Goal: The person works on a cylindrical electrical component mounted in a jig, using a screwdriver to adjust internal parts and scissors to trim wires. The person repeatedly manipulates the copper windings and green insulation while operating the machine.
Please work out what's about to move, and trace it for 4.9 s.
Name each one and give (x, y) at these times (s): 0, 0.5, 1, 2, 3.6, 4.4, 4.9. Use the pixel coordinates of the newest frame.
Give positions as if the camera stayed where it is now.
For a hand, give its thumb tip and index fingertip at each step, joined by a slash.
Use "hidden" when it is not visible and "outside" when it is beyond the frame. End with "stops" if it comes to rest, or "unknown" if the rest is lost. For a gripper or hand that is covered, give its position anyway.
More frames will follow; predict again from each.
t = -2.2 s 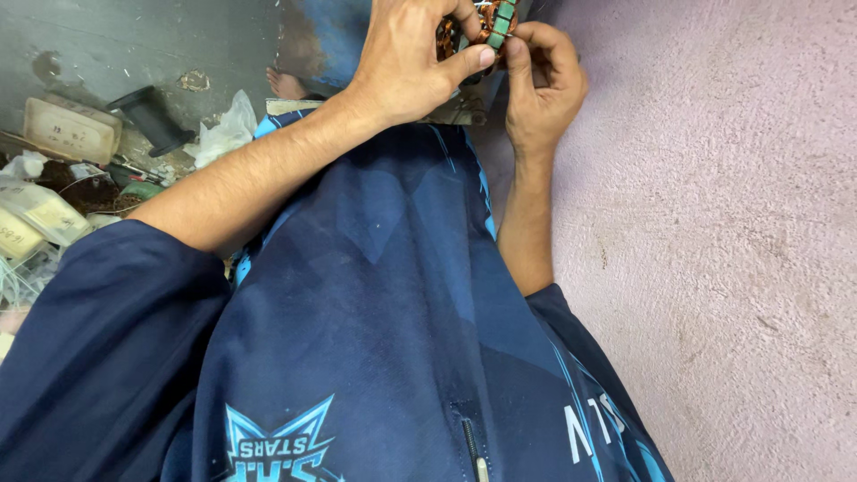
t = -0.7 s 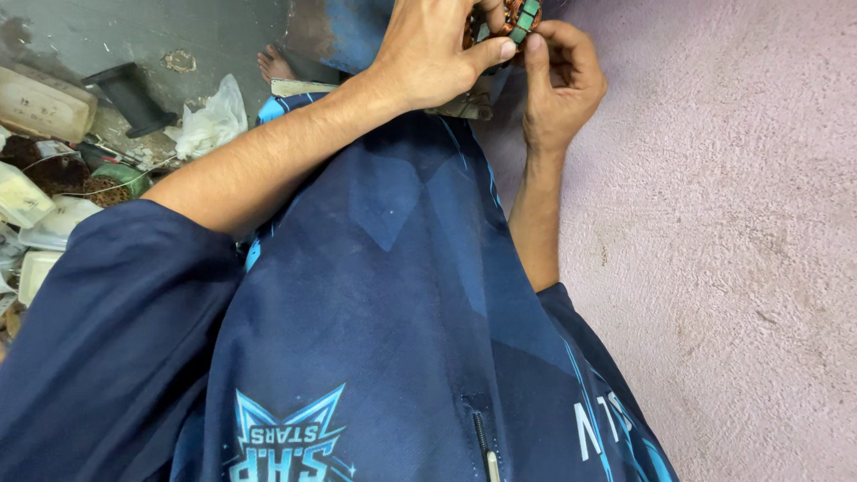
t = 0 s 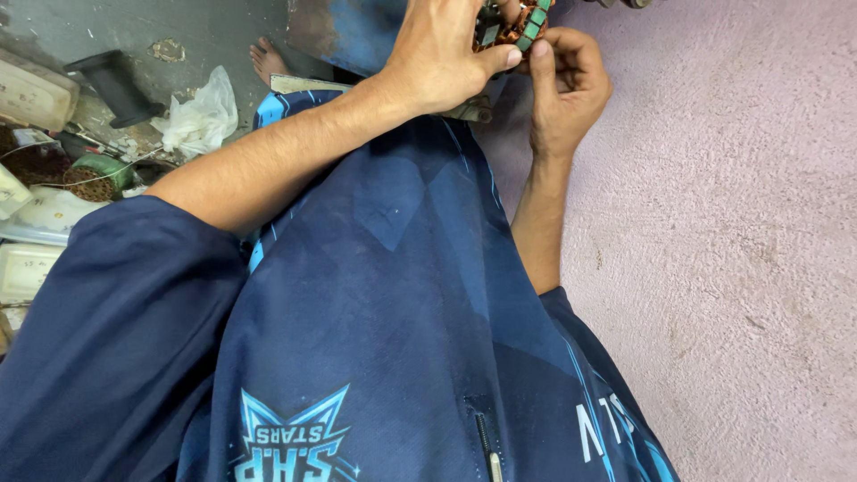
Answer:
green stator with copper windings: (528, 24) (529, 23) (531, 10) (523, 27) (530, 12) (504, 39) (485, 22)
left hand: (519, 56)/(502, 19) (525, 53)/(507, 18) (520, 50)/(508, 38) (506, 22)/(496, 18) (510, 19)/(498, 18) (530, 19)/(578, 25) (508, 9)/(531, 22)
right hand: (540, 41)/(545, 37) (542, 40)/(543, 33) (534, 51)/(547, 41) (569, 50)/(579, 43) (518, 39)/(529, 49) (551, 87)/(570, 61) (553, 155)/(565, 150)

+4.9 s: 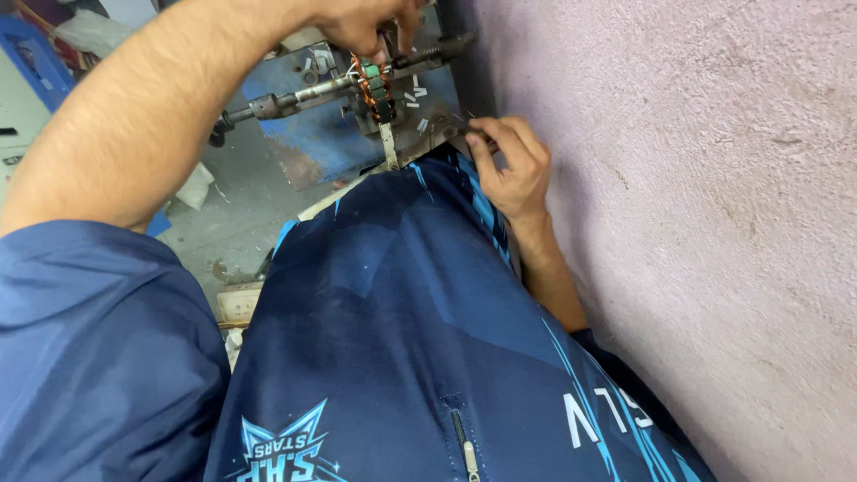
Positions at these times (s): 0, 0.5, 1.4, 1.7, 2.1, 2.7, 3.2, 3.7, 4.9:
green stator with copper windings: (374, 83) (376, 95) (377, 96) (383, 98) (373, 94) (375, 103) (377, 95) (379, 94) (383, 107)
left hand: (378, 63)/(407, 52) (385, 73)/(388, 61) (393, 78)/(393, 64) (395, 78)/(396, 66) (394, 79)/(394, 65) (393, 81)/(396, 65) (398, 82)/(400, 68) (400, 81)/(402, 67) (405, 80)/(406, 70)
right hand: (471, 133)/(476, 122) (492, 80)/(504, 79) (410, 86)/(417, 88) (412, 83)/(419, 81) (412, 78)/(417, 75) (413, 87)/(418, 85) (413, 80)/(422, 81) (418, 79)/(424, 80) (407, 86)/(418, 85)

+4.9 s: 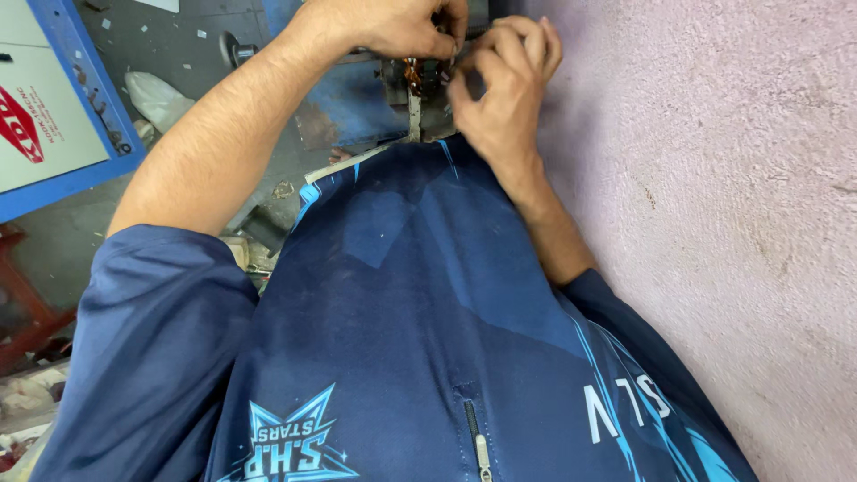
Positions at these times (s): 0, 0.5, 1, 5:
right hand: (459, 55)/(471, 57) (645, 64)/(653, 60) (477, 63)/(481, 41) unknown

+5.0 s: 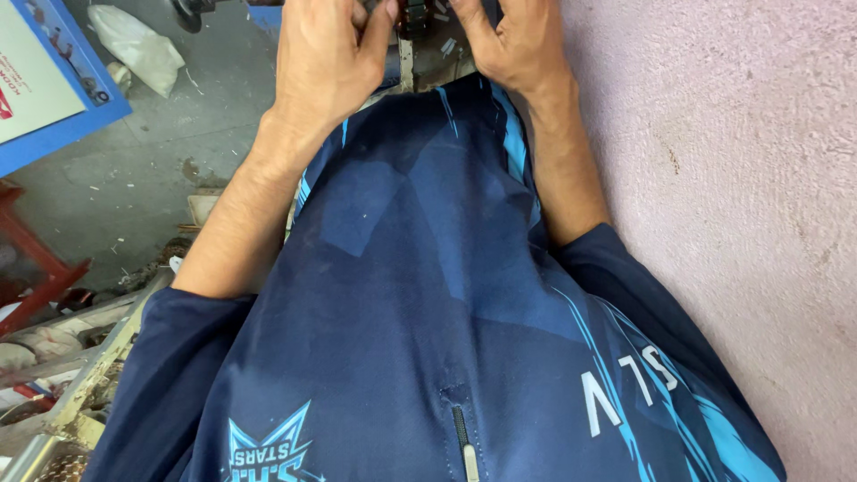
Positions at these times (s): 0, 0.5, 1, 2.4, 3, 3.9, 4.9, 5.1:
green stator with copper windings: (414, 13) (415, 8) (416, 3) outside stops

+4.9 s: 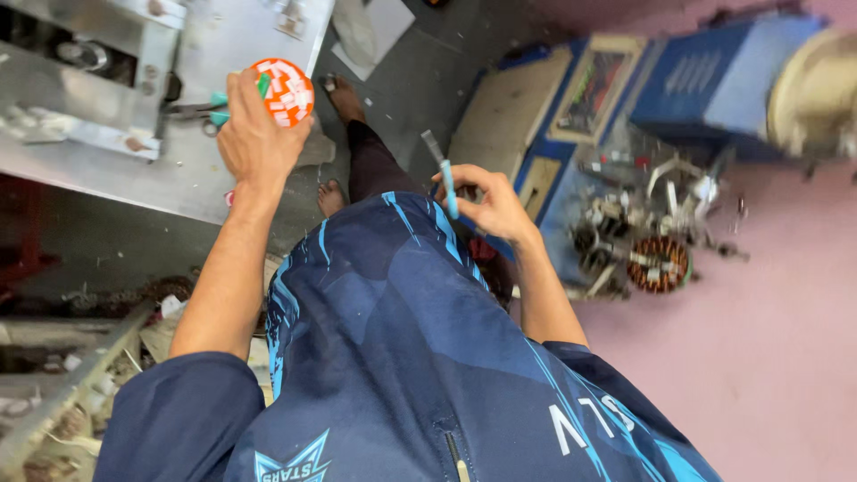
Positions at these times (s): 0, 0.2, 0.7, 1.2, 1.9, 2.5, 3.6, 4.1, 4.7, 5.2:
green stator with copper windings: (659, 264) (659, 264) (659, 264) (659, 264) (659, 264) (642, 280) (660, 290) (668, 294) (658, 282) (655, 282)
blue-handled scissors: (443, 177) (499, 254) (618, 351) (679, 396) (664, 364) (661, 358) (660, 358) (651, 356) (641, 310) (663, 321)
green-handled screwdriver: (264, 86) (391, 147) (564, 261) (574, 286) (678, 306) (665, 294) (666, 293) (664, 288) (649, 283) (624, 300)
orange lid with white pieces: (283, 92) (397, 149) (551, 257) (564, 273) stops
left hand: (312, 119)/(256, 71) (412, 179)/(384, 129) (546, 287)/(559, 250) (565, 303)/(570, 278) (672, 304)/(676, 298) (666, 294)/(656, 292) (668, 295)/(659, 288) (662, 289)/(659, 285) (651, 291)/(643, 285) (629, 300)/(615, 300)
right hand: (448, 202)/(442, 176) (489, 269)/(485, 250) (576, 368)/(580, 351) (646, 409)/(632, 387) (645, 375)/(630, 370) (648, 372)/(633, 367) (654, 375)/(634, 368) (642, 368)/(632, 361) (635, 319)/(646, 313) (653, 339)/(658, 328)

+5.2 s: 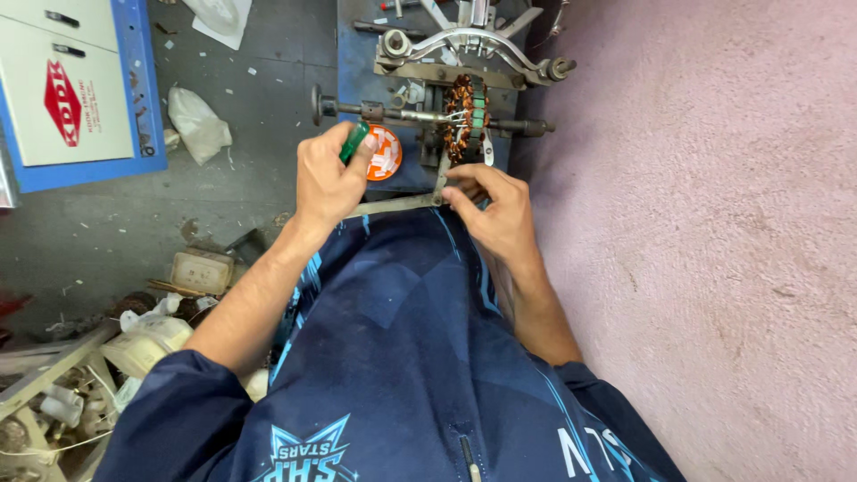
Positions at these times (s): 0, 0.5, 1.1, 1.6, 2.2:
green-handled screwdriver: (352, 143) (476, 206) (466, 207) (460, 208) (537, 154)
left hand: (374, 143)/(362, 151) (368, 214)/(368, 189) (351, 223)/(362, 210) (350, 221)/(349, 215) (363, 203)/(351, 204)
right hand: (445, 192)/(449, 174) (509, 170)/(502, 176) (425, 143)/(442, 157) (453, 191)/(468, 168) (516, 145)/(582, 138)

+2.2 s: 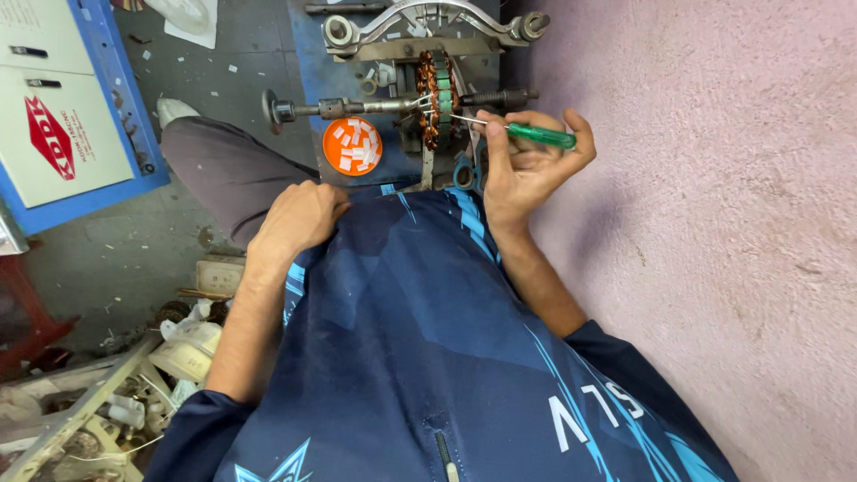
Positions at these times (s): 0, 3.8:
green-handled screwdriver: (520, 131) (478, 112)
left hand: (348, 204)/(337, 206) (418, 112)/(403, 91)
right hand: (495, 124)/(567, 107) (463, 95)/(473, 88)

